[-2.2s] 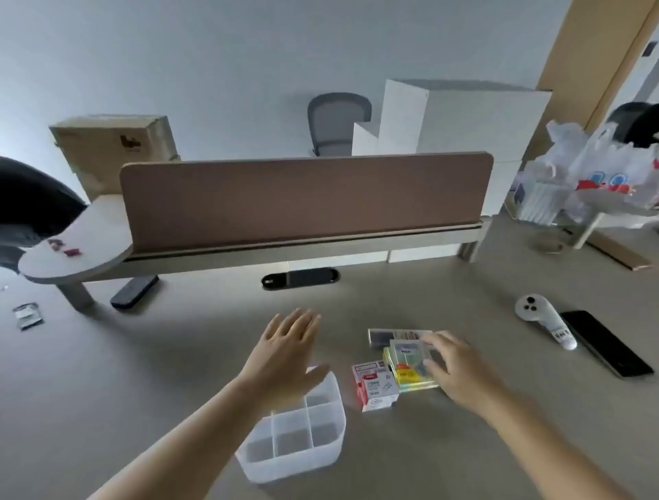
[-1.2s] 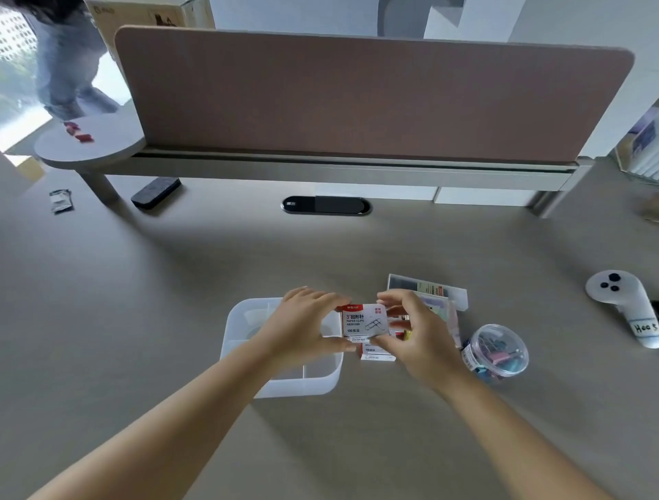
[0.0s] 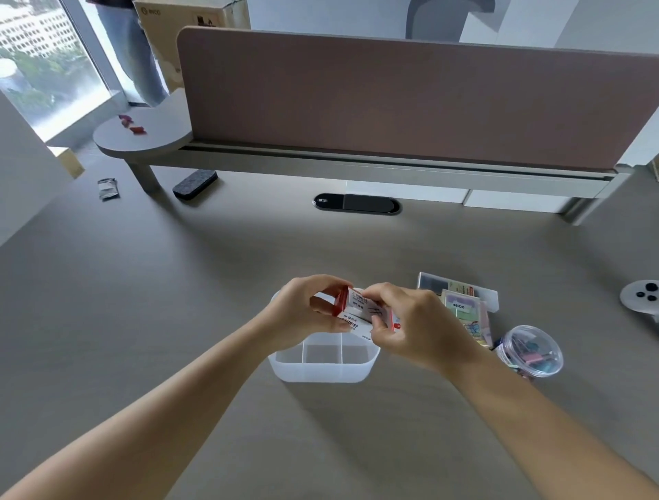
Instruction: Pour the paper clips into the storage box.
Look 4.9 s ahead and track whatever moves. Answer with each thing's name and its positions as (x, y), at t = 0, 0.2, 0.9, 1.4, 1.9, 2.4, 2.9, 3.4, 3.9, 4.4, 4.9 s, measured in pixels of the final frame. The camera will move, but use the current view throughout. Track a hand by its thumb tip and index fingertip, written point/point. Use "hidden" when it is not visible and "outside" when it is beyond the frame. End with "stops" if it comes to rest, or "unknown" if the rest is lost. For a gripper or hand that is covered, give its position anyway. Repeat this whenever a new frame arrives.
red and white paper clip box: (359, 311) (356, 314) (342, 341) (352, 477) (366, 443) (333, 399) (308, 340) (297, 296) (295, 301) (294, 304) (290, 313)
left hand: (347, 330)/(360, 292) (345, 331)/(357, 292) (328, 359)/(335, 331) outside/(343, 488) (351, 473)/(362, 447) (320, 427)/(325, 388) (293, 366)/(297, 335) (281, 296)/(298, 273) (273, 299)/(293, 273) (269, 292)/(295, 274) (269, 297)/(290, 294)
right hand: (370, 315)/(357, 298) (372, 312)/(357, 293) (346, 353)/(339, 353) (364, 481)/(361, 499) (380, 429)/(380, 433) (328, 417)/(336, 385) (332, 341)/(310, 348) (313, 306)/(297, 296) (299, 322)/(290, 301) (287, 336)/(287, 313) (282, 346)/(283, 329)

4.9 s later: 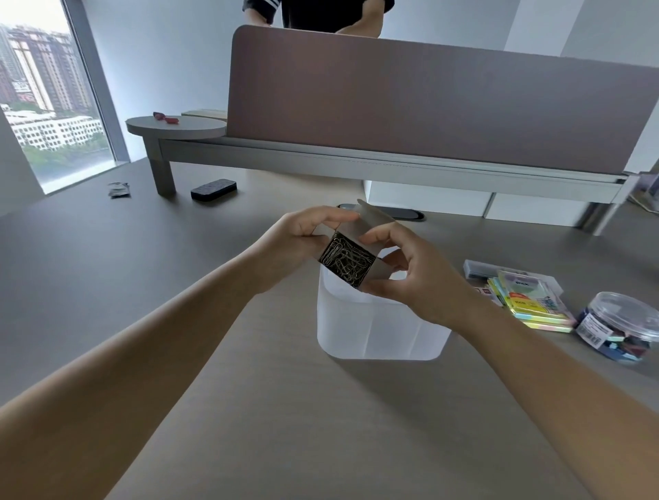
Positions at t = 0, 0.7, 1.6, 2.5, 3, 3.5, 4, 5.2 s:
left hand: (323, 240)/(359, 216) (324, 238)/(360, 211) (325, 242)/(359, 210) (329, 253)/(360, 220) (328, 252)/(359, 218) (326, 255)/(357, 220) (328, 258)/(355, 224) (315, 254)/(346, 216)
right hand: (349, 282)/(360, 242) (354, 278)/(359, 240) (357, 275)/(361, 239) (362, 284)/(356, 246) (365, 283)/(358, 250) (363, 287)/(353, 253) (372, 282)/(347, 252) (377, 271)/(342, 252)

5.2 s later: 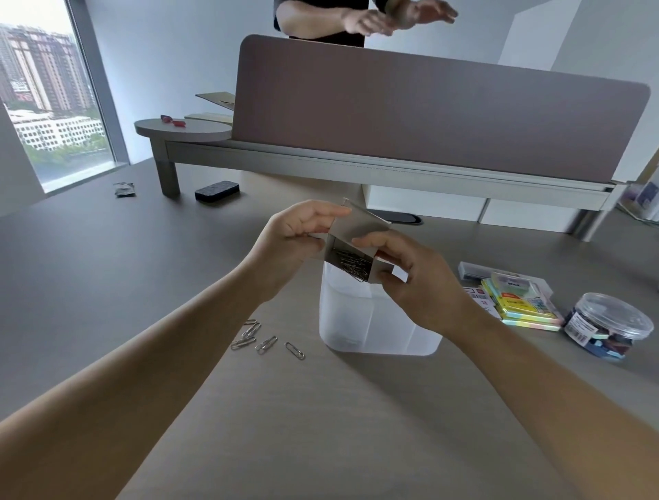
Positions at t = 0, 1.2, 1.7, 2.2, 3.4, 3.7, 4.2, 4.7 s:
red and white paper clip box: (351, 252) (350, 256) (349, 248) (207, 300) (179, 305) stops
small bunch of metal paper clips: (246, 334) (246, 334) (246, 334) (246, 334) (252, 331) (255, 336) (263, 342) (245, 330)
few metal paper clips: (295, 350) (295, 350) (295, 350) (295, 350) (292, 356) (301, 360) (316, 368) (316, 354)
left hand: (319, 251)/(350, 216) (322, 262)/(344, 219) (328, 252)/(345, 208) (191, 314)/(192, 281) (251, 330)/(257, 307) (255, 337)/(261, 314) (263, 330)/(258, 331) (238, 320)/(236, 324)
right hand: (377, 268)/(345, 249) (380, 273)/(352, 251) (372, 259)/(352, 228) (275, 320)/(263, 289) (309, 353)/(274, 344) (306, 369)/(287, 350) (316, 365)/(312, 359) (320, 348)/(322, 350)

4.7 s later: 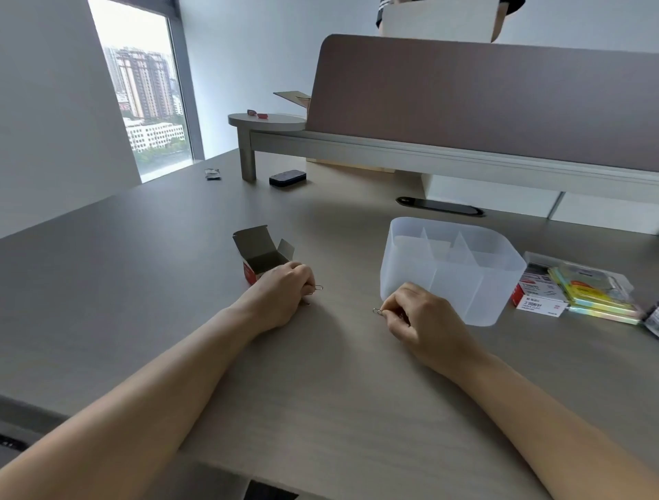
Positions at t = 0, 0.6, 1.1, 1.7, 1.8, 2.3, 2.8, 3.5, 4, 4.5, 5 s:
red and white paper clip box: (540, 297) (540, 297) (540, 297) (540, 297) (540, 297) (540, 297) (540, 297) (540, 297) (549, 343) (499, 349) (488, 354)
small bunch of metal paper clips: (315, 287) (302, 298) (311, 286) (392, 217) (397, 219) (426, 235) hidden hidden hidden hidden hidden
few metal paper clips: (378, 311) (378, 317) (385, 301) (413, 248) (415, 248) hidden hidden hidden hidden hidden hidden
left hand: (310, 277)/(307, 282) (296, 295)/(300, 295) (307, 281)/(304, 285) (386, 218)/(389, 226) (391, 219)/(391, 223) (422, 231)/(421, 234) (425, 248)/(428, 242) (523, 408)/(499, 331) (522, 407)/(495, 327) (492, 365)/(490, 329) (479, 363)/(485, 336)
right hand: (383, 304)/(384, 307) (380, 309)/(381, 312) (388, 299)/(388, 303) (413, 239)/(414, 242) (410, 246)/(413, 247) (452, 240)/(446, 231) (461, 246)/(452, 241) (552, 321)/(559, 282) (550, 348)/(554, 328) (510, 356)/(516, 337) (507, 358)/(489, 324)

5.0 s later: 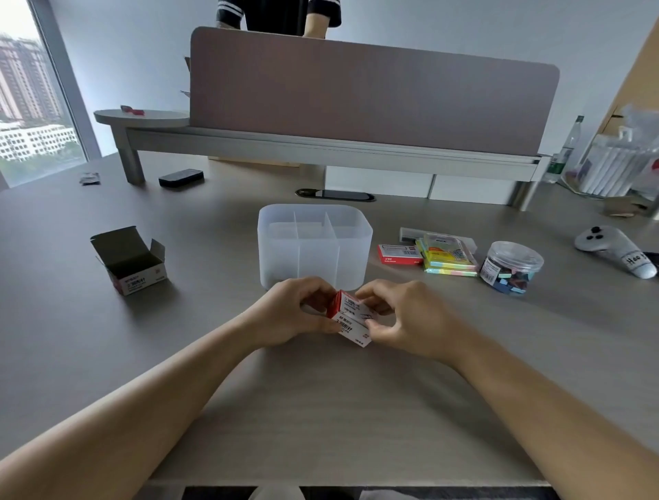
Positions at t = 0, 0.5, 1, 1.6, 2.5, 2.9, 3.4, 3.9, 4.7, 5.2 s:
red and white paper clip box: (353, 319) (349, 317) (347, 317) (320, 286) (269, 180) (281, 192) (282, 206) stops
left hand: (340, 328)/(343, 303) (338, 328)/(340, 301) (333, 326)/(336, 301) (299, 298)/(307, 272) (254, 188)/(264, 168) (272, 184)/(275, 176) (255, 192)/(278, 178) (259, 195)/(276, 178) stops
right hand: (357, 319)/(345, 292) (357, 314)/(343, 294) (357, 314)/(347, 296) (340, 258)/(333, 261) (292, 179)/(279, 166) (297, 192)/(291, 176) (290, 206)/(287, 190) (296, 209)/(291, 197) stops

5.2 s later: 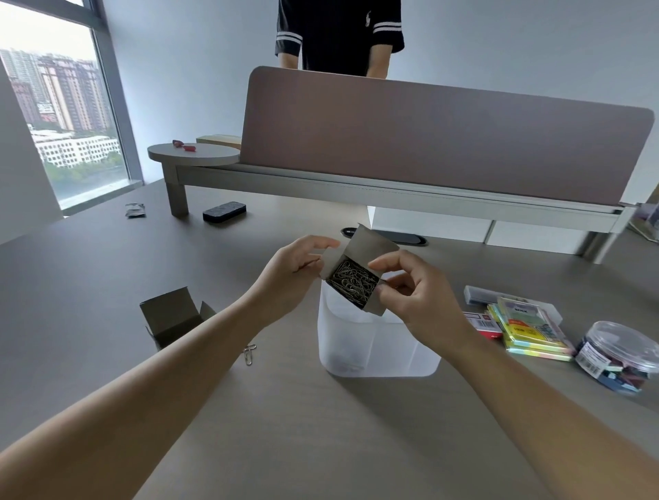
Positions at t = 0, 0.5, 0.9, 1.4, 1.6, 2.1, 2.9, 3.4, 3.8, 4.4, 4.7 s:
left hand: (319, 260)/(342, 246) (319, 266)/(345, 252) (322, 270)/(347, 256) (315, 272)/(343, 258) (314, 272)/(342, 256) (314, 273)/(340, 258) (315, 278)/(341, 263) (313, 281)/(339, 254) (308, 280)/(334, 250) (301, 280)/(322, 254) (310, 269)/(333, 248)
right hand: (370, 280)/(368, 271) (369, 283)/(369, 274) (368, 286)/(369, 274) (367, 288)/(367, 277) (365, 289)/(368, 282) (364, 293)/(365, 283) (371, 301)/(364, 287) (373, 303)/(364, 290) (365, 304)/(358, 292) (373, 300)/(356, 292) (379, 280)/(365, 263)

